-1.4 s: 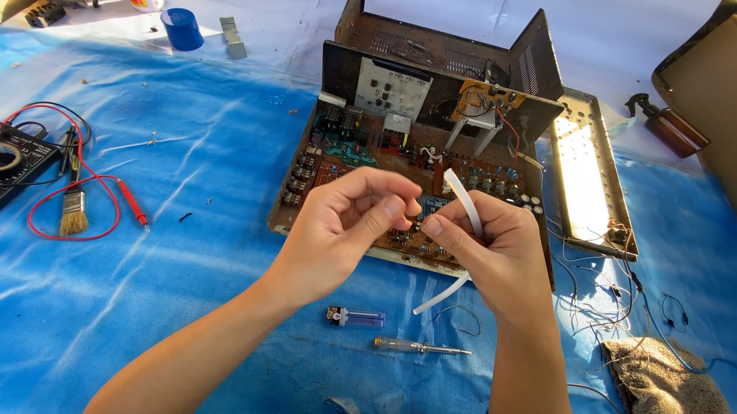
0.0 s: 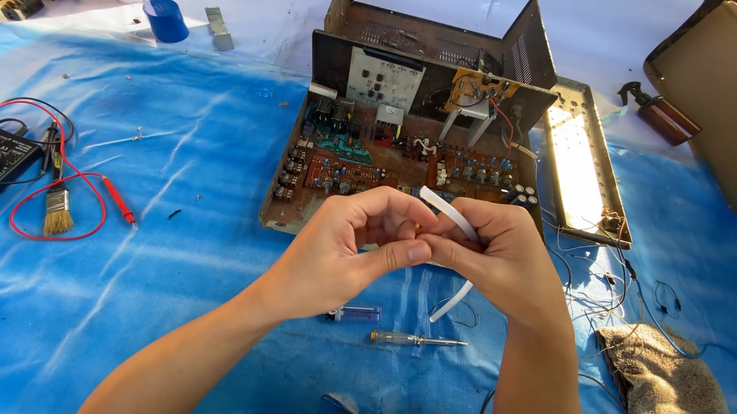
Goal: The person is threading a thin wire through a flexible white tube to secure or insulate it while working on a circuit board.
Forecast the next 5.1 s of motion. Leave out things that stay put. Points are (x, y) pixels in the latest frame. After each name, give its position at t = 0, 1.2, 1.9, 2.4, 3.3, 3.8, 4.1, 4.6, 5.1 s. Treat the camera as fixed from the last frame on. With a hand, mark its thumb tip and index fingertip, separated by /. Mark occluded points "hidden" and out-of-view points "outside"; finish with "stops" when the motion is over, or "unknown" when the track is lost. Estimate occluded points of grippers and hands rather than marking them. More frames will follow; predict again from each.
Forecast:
flexible white tube: (470, 233) (450, 259) (455, 268) (461, 256) (444, 255) (455, 264) (455, 286) (463, 293) (469, 311)
left hand: (429, 250)/(439, 227) (415, 254)/(438, 254) (428, 271)/(444, 263) (440, 263)/(427, 258) (406, 267)/(435, 253) (413, 273)/(449, 261) (435, 288)/(439, 280) (432, 308)/(458, 299) (439, 322)/(463, 318)
right hand: (421, 242)/(422, 243) (414, 268)/(423, 281) (436, 278)/(411, 288) (440, 273)/(442, 278) (423, 265)/(437, 282) (437, 276)/(449, 285) (433, 303)/(428, 302) (441, 312)/(453, 312) (449, 329)/(460, 325)

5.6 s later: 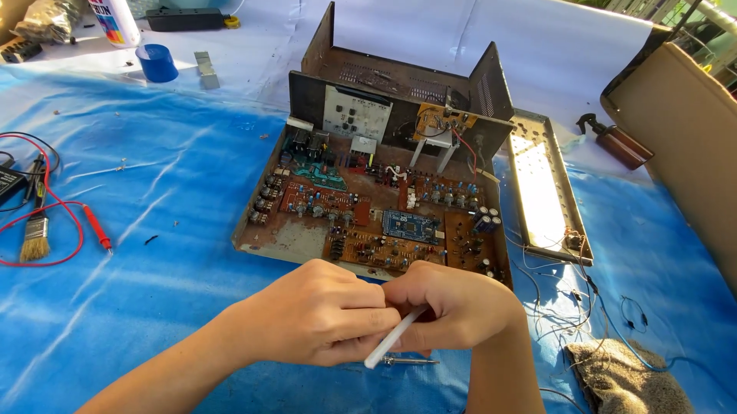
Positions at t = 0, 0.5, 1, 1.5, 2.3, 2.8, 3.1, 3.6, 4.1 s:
flexible white tube: (405, 324) (414, 301) (406, 284) (400, 272) (410, 274) (409, 266) (411, 263) (418, 254) (417, 261)
short thin wire: hidden hidden hidden (357, 246) (360, 253) (368, 242) (373, 236) (374, 233) hidden
left hand: (390, 332)/(389, 328) (380, 304)/(401, 296) (377, 288)/(396, 285) (378, 261)/(383, 226) (381, 268)/(394, 235) (378, 257)/(389, 217) (378, 256)/(394, 229) (354, 232)/(388, 219) (370, 248)/(386, 218)
right hand: (387, 344)/(384, 341) (397, 316)/(398, 326) (391, 295)/(391, 308) (381, 271)/(382, 273) (383, 264)/(388, 275) (379, 251)/(383, 271) (379, 260)/(382, 273) (394, 255)/(387, 264) (385, 251)/(381, 263)

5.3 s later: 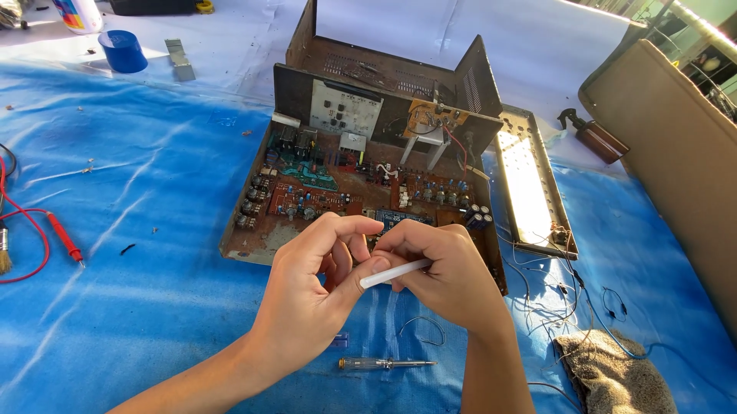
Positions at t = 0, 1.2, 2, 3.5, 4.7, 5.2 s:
flexible white tube: (408, 268) (414, 264) (403, 247) (400, 229) (350, 232) (350, 242)
left hand: (385, 259)/(384, 232) (386, 269)/(395, 250) (364, 258)/(377, 225) (337, 236)/(367, 244) (333, 216)/(337, 217) (253, 169)/(248, 161)
right hand: (373, 258)/(376, 265) (371, 271)/(389, 260) (386, 250)/(393, 258) (404, 198)/(390, 229) (363, 239)/(349, 256) (434, 264)/(410, 253)

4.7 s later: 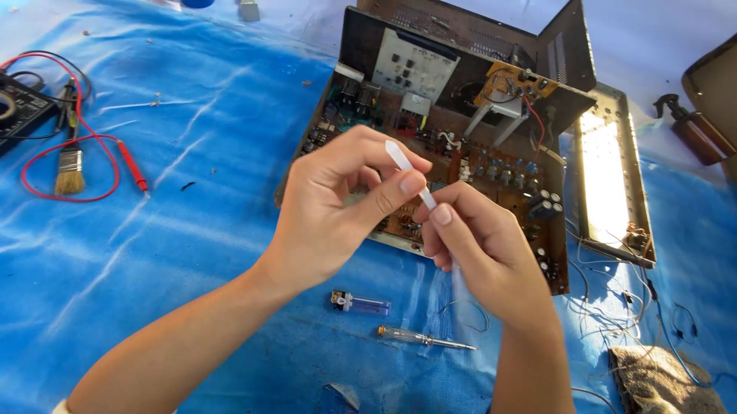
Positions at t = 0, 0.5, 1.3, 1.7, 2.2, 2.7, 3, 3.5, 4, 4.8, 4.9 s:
flexible white tube: (427, 199) (427, 211) (410, 229) (390, 179) (396, 148) (429, 151) (442, 165) (387, 257) (368, 244) (480, 122) (551, 106)
left hand: (418, 178)/(420, 181) (336, 114)/(330, 105) (327, 111)/(326, 119) (284, 85)/(290, 84) (280, 82)/(288, 89) (305, 94)/(329, 93) (326, 106)/(360, 109) (399, 169)/(351, 215) (351, 143)/(377, 172) (307, 198)/(312, 182) (301, 216)/(300, 197)
right hand: (437, 209)/(416, 225) (513, 249)/(487, 232) (651, 270)/(548, 250) (544, 228)/(522, 210) (623, 250)/(516, 193) (631, 234)/(562, 242) (650, 244)/(574, 255) (498, 220)/(466, 270) (450, 214)/(452, 268) (621, 174)/(578, 171) (660, 176)/(611, 156)

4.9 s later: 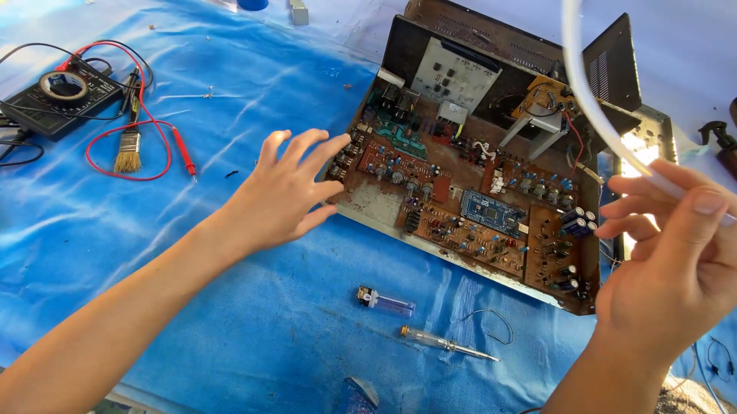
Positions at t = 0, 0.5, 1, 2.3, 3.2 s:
flexible white tube: (597, 117) (639, 136) (630, 138) (633, 152) (630, 152)
left hand: (334, 209)/(335, 191) (320, 215)/(320, 193) (321, 206)/(317, 202) (323, 216)/(320, 182) (306, 213)/(305, 215)
right hand: (709, 192)/(656, 171) (719, 207)/(698, 180) (722, 210)/(704, 181) (726, 220)/(711, 186) (725, 223)/(711, 189)

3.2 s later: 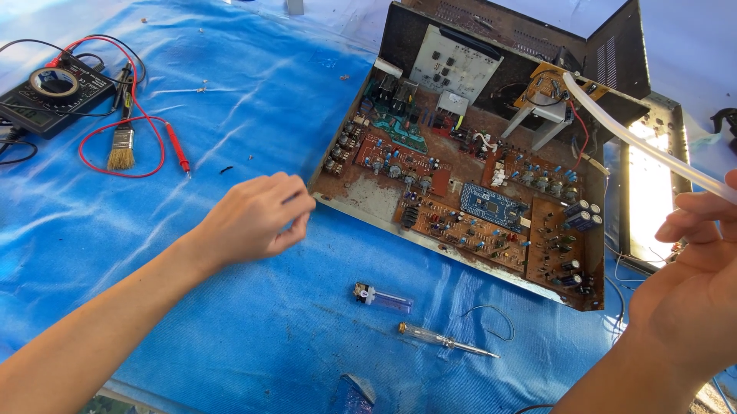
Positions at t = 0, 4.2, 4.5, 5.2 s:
flexible white tube: (639, 144) (619, 164) (606, 168) (331, 77)
right hand: outside/(727, 182) outside/(676, 180) outside/(655, 179) (515, 225)/(488, 198)

